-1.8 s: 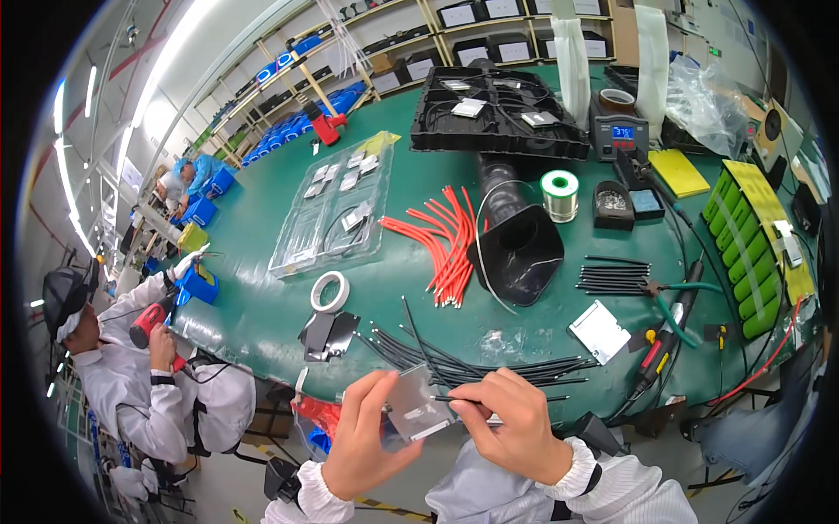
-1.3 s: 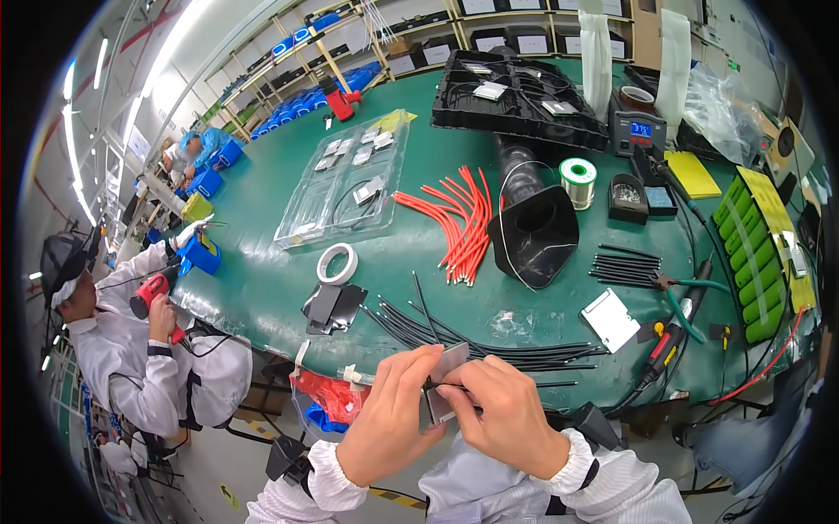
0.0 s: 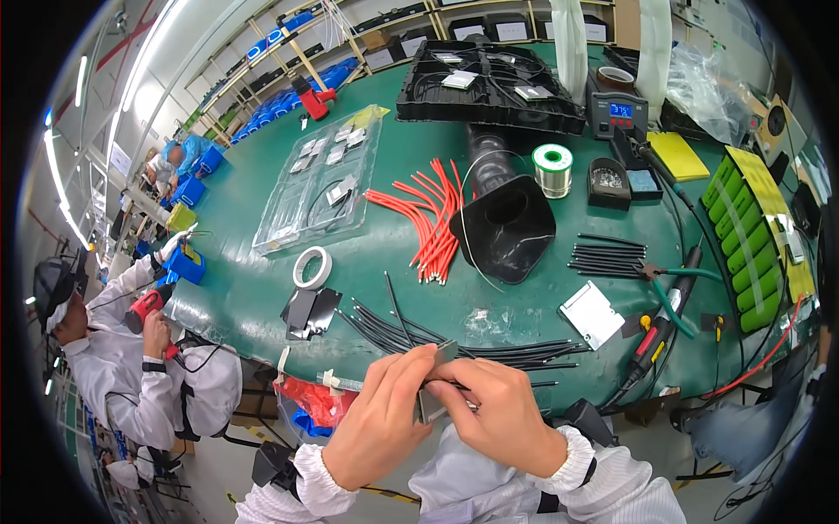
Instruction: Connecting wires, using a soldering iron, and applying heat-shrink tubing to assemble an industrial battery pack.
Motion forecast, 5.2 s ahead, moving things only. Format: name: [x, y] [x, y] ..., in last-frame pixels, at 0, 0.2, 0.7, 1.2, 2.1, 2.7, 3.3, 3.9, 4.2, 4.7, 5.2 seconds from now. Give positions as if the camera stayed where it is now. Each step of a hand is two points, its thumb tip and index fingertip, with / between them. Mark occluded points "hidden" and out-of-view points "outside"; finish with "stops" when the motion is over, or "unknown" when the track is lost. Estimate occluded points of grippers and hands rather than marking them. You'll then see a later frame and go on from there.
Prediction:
silver circuit board module: [438, 380] [440, 354] [296, 248] [302, 232] [284, 218] stops
green-handled pliers: [666, 284] [666, 284] [666, 284] [666, 284] [666, 284] [656, 273] [680, 405] [617, 414] stops
long black wire: [427, 383] [431, 373] [439, 349] [482, 347] [436, 336] [478, 331] stops
long black wire: hidden hidden hidden hidden hidden [521, 364] [546, 382] [570, 411] [567, 418] stops
left hand: [419, 418]/[429, 357] [412, 407]/[428, 355] [306, 267]/[275, 236] [295, 229]/[279, 233] [521, 342]/[532, 327] [526, 371]/[526, 359] [540, 393]/[549, 382] [560, 418]/[570, 406] [557, 425]/[565, 411] stops
right hand: [438, 388]/[442, 382] [439, 388]/[437, 378] [509, 373]/[504, 364] [580, 403]/[569, 405] [648, 339]/[669, 285] [660, 302]/[669, 270] [664, 419]/[673, 383] [641, 424]/[634, 390] [642, 432]/[630, 392] [641, 430]/[631, 396] [643, 421]/[637, 396]

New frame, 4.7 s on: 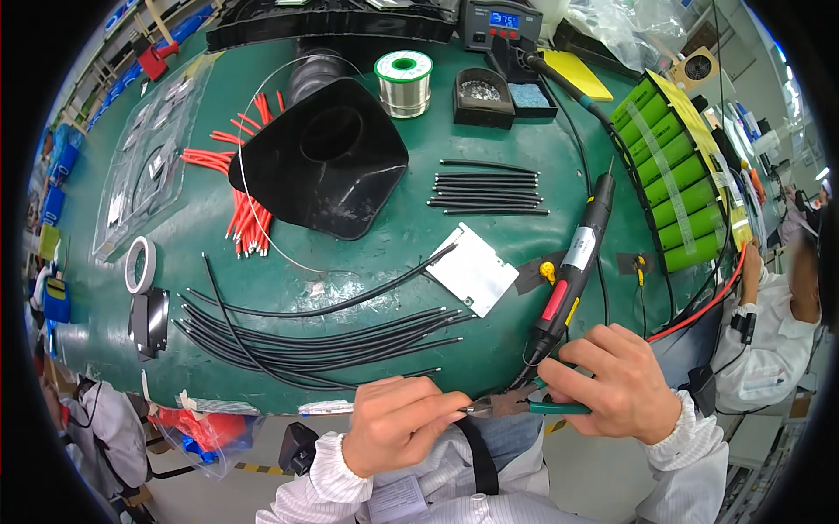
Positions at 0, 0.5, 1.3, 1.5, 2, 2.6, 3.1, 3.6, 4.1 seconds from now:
silver circuit board module: [472, 270] [472, 270] [472, 270] [472, 270] [472, 270] [485, 279] [529, 313] [515, 315] [532, 398]
green-handled pliers: [530, 402] [528, 400] [609, 311] [603, 251] [589, 237] stops
long black wire: [465, 410] [464, 409] [454, 402] [449, 398] [443, 343] [448, 336] [476, 343] [466, 343] [480, 374]
left hand: [455, 416]/[463, 402] [457, 415]/[459, 406] [454, 408]/[456, 398] [442, 404]/[452, 393] [426, 358]/[434, 342] [440, 345]/[438, 332] [463, 357]/[459, 347] [463, 355]/[454, 350] [467, 376]/[461, 369]
right hand: [564, 402]/[545, 371] [564, 392]/[554, 370] [595, 333]/[613, 288] [597, 283]/[618, 242] [547, 290]/[575, 234] [494, 304]/[502, 264] [529, 341]/[540, 304] [510, 346]/[527, 310] [497, 398]/[526, 370]

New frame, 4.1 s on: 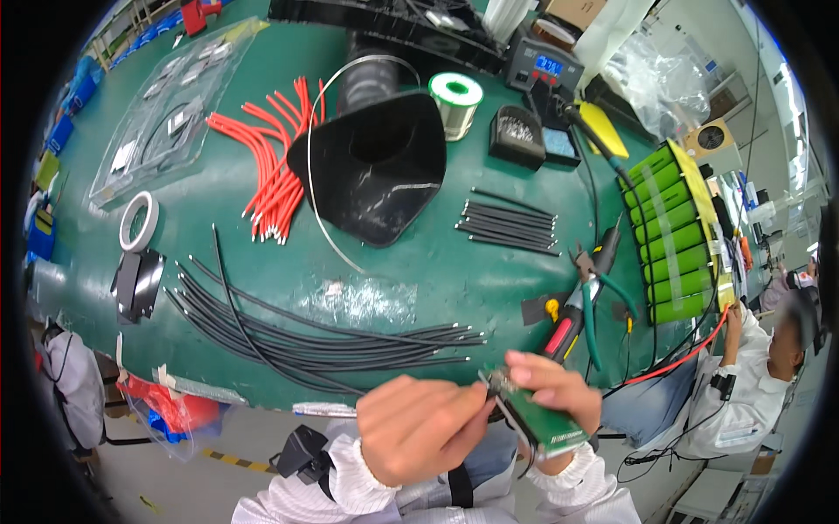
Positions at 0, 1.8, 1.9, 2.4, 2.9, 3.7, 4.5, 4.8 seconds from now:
silver circuit board module: [537, 417] [511, 318] [538, 287] [492, 295] [507, 294] stops
green-handled pliers: [594, 284] [594, 284] [594, 284] [594, 284] [594, 284] [594, 284] [594, 284] [615, 314]
long black wire: [315, 322] [315, 322] [315, 322] [315, 322] [307, 346] [371, 312] [359, 251] [359, 251]
long black wire: [490, 392] [461, 329] [481, 347] [445, 335] [453, 338] [372, 321] [359, 259] [359, 259]
long black wire: [260, 351] [260, 351] [260, 351] [260, 351] [260, 351] [260, 351] [252, 346] [275, 359]
left hand: [475, 392]/[477, 384] [451, 338]/[442, 333] [465, 369]/[460, 368] [421, 352]/[430, 327] [413, 369]/[422, 347] [179, 262]/[187, 247] [419, 393]/[420, 374] [431, 416]/[442, 404]
right hand: [501, 415]/[534, 391] [494, 330]/[512, 310] [530, 307]/[545, 298] [516, 311]/[525, 270] [469, 381]/[477, 311] [574, 312]/[565, 313] [575, 357]/[607, 276] [617, 356]/[623, 313]

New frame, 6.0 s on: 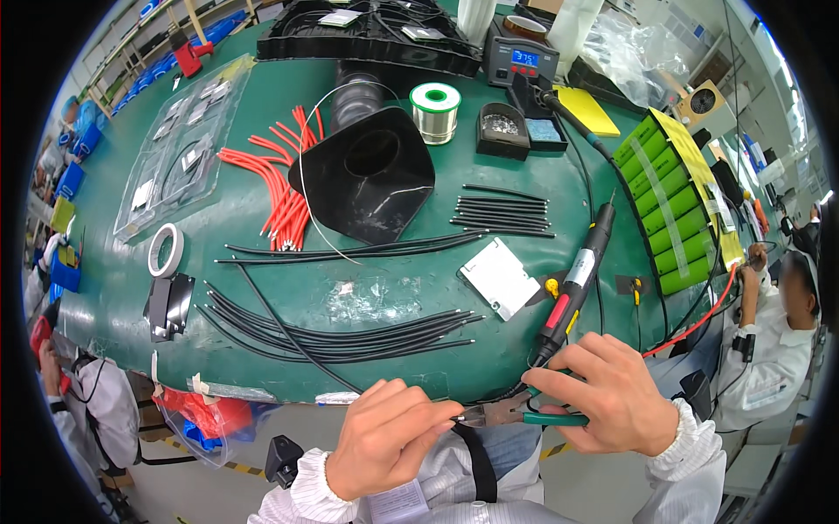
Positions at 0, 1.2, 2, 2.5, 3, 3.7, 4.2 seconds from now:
long black wire: [304, 351] [309, 353] [315, 352] stops

